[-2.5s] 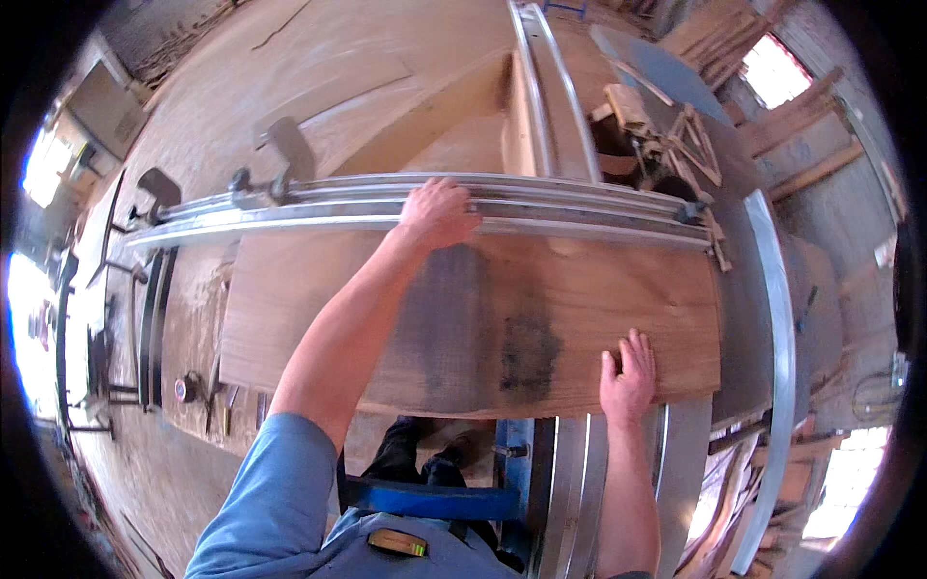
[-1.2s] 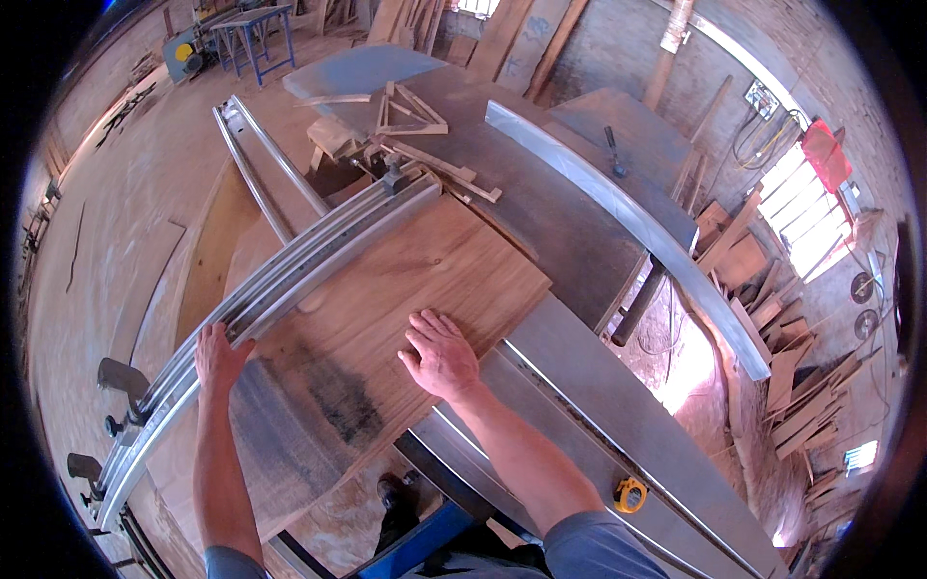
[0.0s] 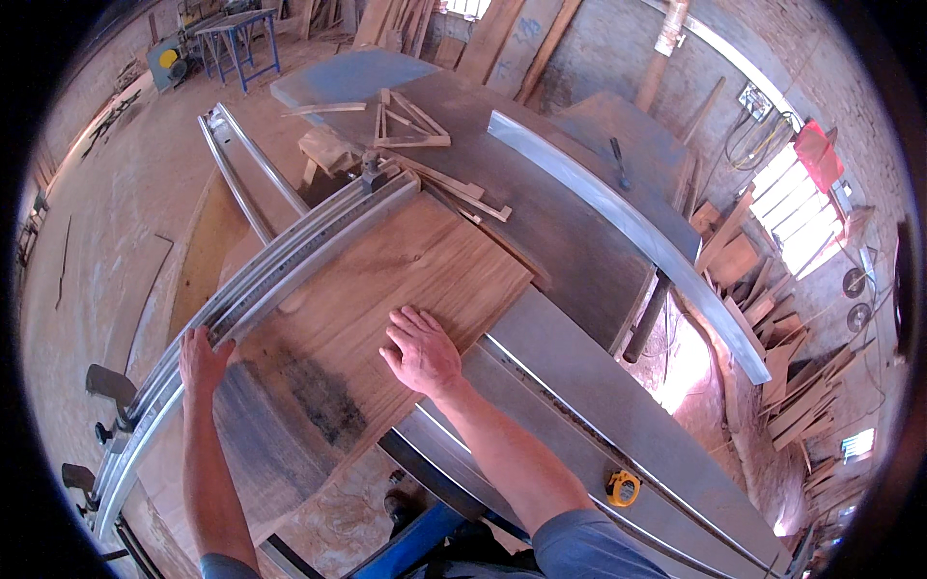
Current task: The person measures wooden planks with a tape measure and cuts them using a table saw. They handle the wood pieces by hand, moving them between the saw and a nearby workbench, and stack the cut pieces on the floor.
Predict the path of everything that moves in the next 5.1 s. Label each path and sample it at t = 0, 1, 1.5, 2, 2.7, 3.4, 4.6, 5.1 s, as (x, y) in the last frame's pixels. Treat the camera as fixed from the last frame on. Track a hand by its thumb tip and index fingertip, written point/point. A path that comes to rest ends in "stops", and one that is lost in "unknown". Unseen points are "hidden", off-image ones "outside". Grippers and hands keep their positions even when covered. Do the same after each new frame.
wide wooden board with a dark stain on one face: (340, 352) (341, 349) (339, 353) (343, 352) (284, 406) (262, 505) (430, 500) (436, 486)
sliding saw table with aluminium crosscut fence: (246, 297) (245, 296) (245, 295) (245, 294) (186, 353) stops
left hand: (228, 346)/(207, 334) (225, 347)/(205, 338) (224, 348)/(203, 338) (225, 346)/(204, 336) (317, 498)/(332, 488) outside/(285, 572) (385, 540)/(359, 517) (378, 554)/(355, 529)
right hand: (386, 351)/(393, 330) (386, 350)/(394, 328) (386, 349)/(393, 325) (387, 349)/(395, 323) (403, 331)/(408, 308) (338, 527)/(308, 515) (650, 500)/(635, 461) (578, 474)/(563, 448)

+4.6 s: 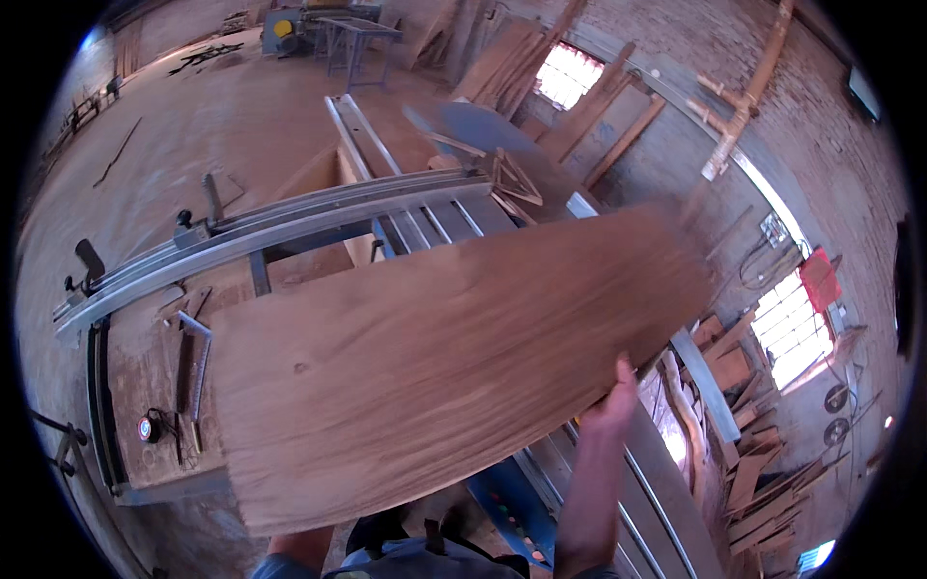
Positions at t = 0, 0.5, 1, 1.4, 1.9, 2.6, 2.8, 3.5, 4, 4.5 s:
wide wooden board with a dark stain on one face: (463, 362) (461, 371) (471, 351) (441, 345) (423, 314) (434, 312) (422, 319) (413, 318) (437, 305) (405, 300)
sliding saw table with aluminium crosscut fence: (275, 232) (275, 232) (275, 232) (297, 234) (280, 246) (322, 257) (322, 257) (311, 259) (335, 254) (315, 262)
grey metal flip stop: (213, 200) (213, 200) (213, 200) (213, 200) (213, 200) (216, 218) (221, 204) (215, 249) stops
left hand: (380, 436)/(368, 406) (370, 442)/(358, 415) (368, 440)/(373, 420) (391, 468)/(379, 435) (387, 461)/(377, 443) (209, 191)/(202, 193) (202, 208)/(197, 205) (310, 242)/(300, 228) (326, 246)/(317, 229) (333, 254)/(320, 241)
right hand: (624, 353)/(614, 340) (571, 377)/(561, 367) (550, 372)/(540, 362) (534, 355)/(525, 350) (512, 322)/(499, 321) (503, 333)/(495, 329) (503, 330)/(491, 328) (508, 327)/(495, 326) (494, 320)/(482, 319) (493, 312)/(475, 317)

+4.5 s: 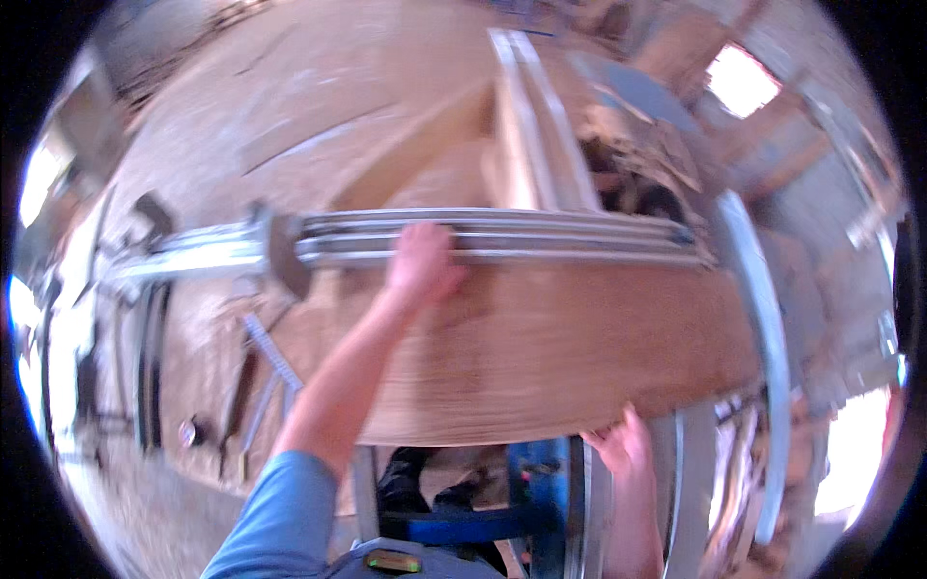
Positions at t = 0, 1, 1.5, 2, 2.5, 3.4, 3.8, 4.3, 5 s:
wide wooden board with a dark stain on one face: (536, 347) (506, 354) (548, 343) (566, 341) (579, 336) (595, 337) (594, 329) (594, 329) (578, 320)
sliding saw table with aluminium crosscut fence: (435, 239) (413, 246) (456, 239) (459, 231) (466, 227) (475, 217) (470, 213) stops
left hand: (458, 272)/(442, 249) (468, 269)/(447, 238) (455, 270)/(442, 236) (447, 268)/(438, 230) (514, 272)/(504, 231) (514, 266)/(506, 228) stops
right hand: (633, 405)/(610, 397) (526, 425)/(499, 425) (497, 425)/(476, 428) (504, 426)/(482, 436) (590, 382)/(610, 364) (591, 366)/(616, 347) stops

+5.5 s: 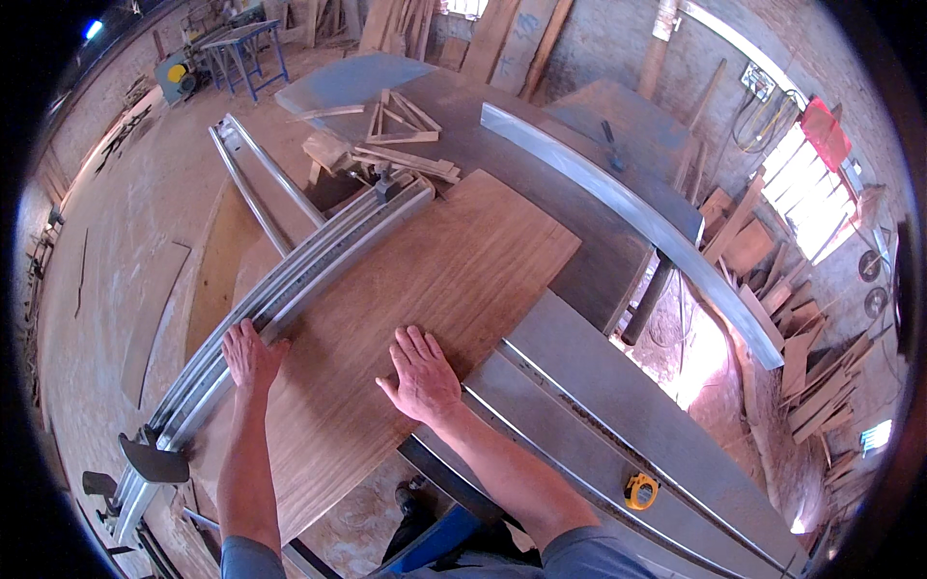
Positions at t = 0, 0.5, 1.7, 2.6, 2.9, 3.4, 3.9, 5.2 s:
wide wooden board with a dark stain on one face: (374, 342) (368, 343) (355, 345) (348, 350) (343, 345) (345, 351) (335, 355) (296, 352)
sliding saw table with aluminium crosscut fence: (261, 308) hidden (246, 315) (248, 315) (249, 299) (244, 313) (238, 324) (195, 322)
right hand: (382, 380)/(397, 343) (380, 377)/(395, 341) (379, 371)/(392, 335) (377, 369)/(390, 334) (369, 368)/(382, 334) (373, 366)/(386, 330) (374, 364)/(385, 333) (336, 344)/(348, 313)

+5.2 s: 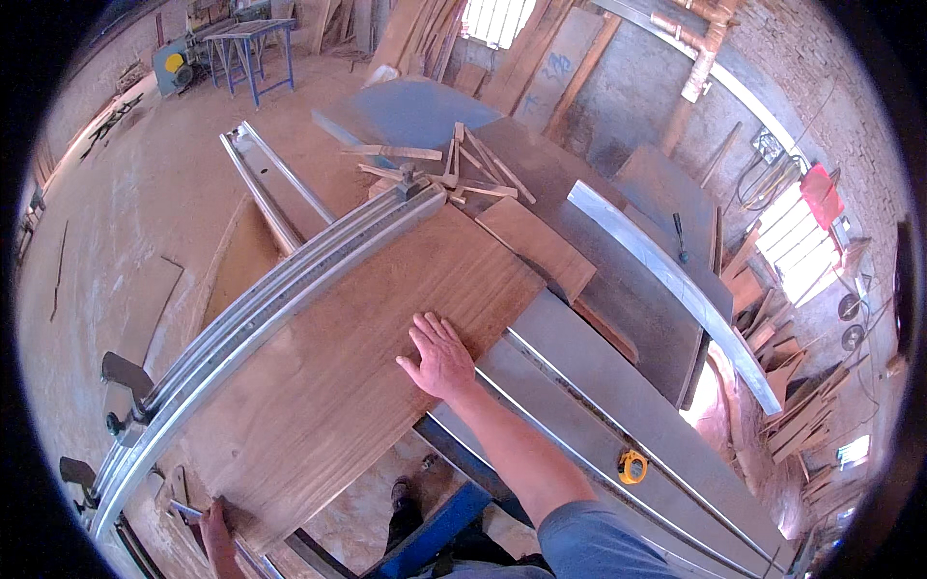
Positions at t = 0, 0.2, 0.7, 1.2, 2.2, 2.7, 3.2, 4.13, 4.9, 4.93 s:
wide wooden board with a dark stain on one face: (348, 365) (341, 364) (330, 403) (325, 409) (317, 418) (319, 431) (327, 454) (399, 546) outside outside
sliding saw table with aluminium crosscut fence: (246, 318) (246, 318) (246, 318) (240, 325) (230, 310) (226, 310) (214, 331) (188, 359) stops
left hand: (213, 497)/(222, 500) (217, 499)/(228, 501) (201, 548)/(213, 556) (200, 549)/(217, 559) (220, 564)/(237, 565) (232, 578)/(246, 577) outside outside outside outside
right hand: (404, 359)/(417, 328) (397, 356)/(412, 327) (427, 486)/(431, 466) (422, 526)/(430, 509) (406, 506)/(421, 500) (406, 505)/(421, 501) (410, 505)/(411, 493) (469, 523)/(452, 511) unknown

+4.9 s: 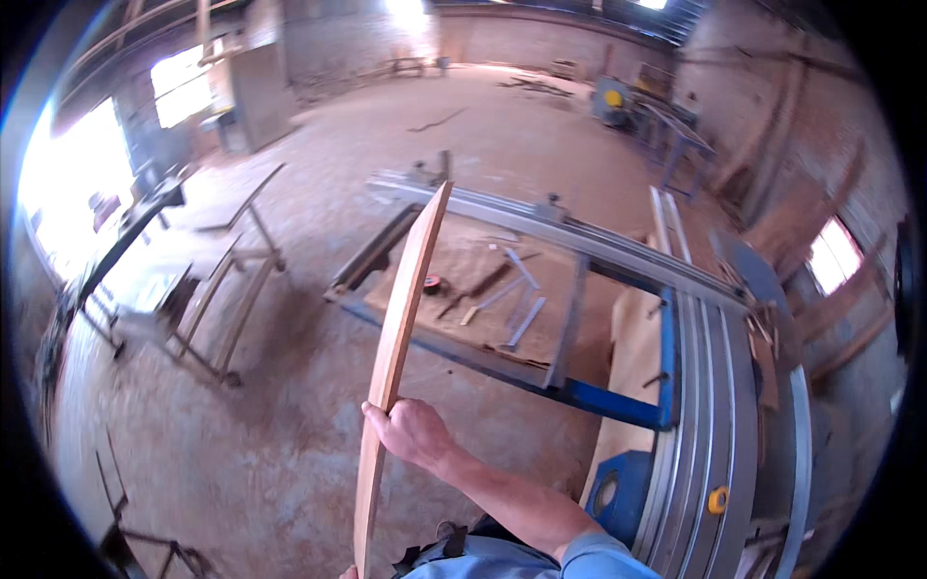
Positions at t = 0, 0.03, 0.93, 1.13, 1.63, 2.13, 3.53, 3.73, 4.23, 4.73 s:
wide wooden board with a dark stain on one face: (388, 362) (375, 367) (276, 491) (266, 503) (221, 499) (191, 518) hidden hidden hidden hidden
left hand: (343, 543)/(364, 549) (346, 549)/(366, 554) outside outside outside outside unknown
right hand: (368, 405)/(391, 430) (356, 410)/(381, 434) (244, 498)/(279, 504) (233, 505)/(266, 510) (227, 474)/(230, 479) (181, 458)/(183, 470) unknown

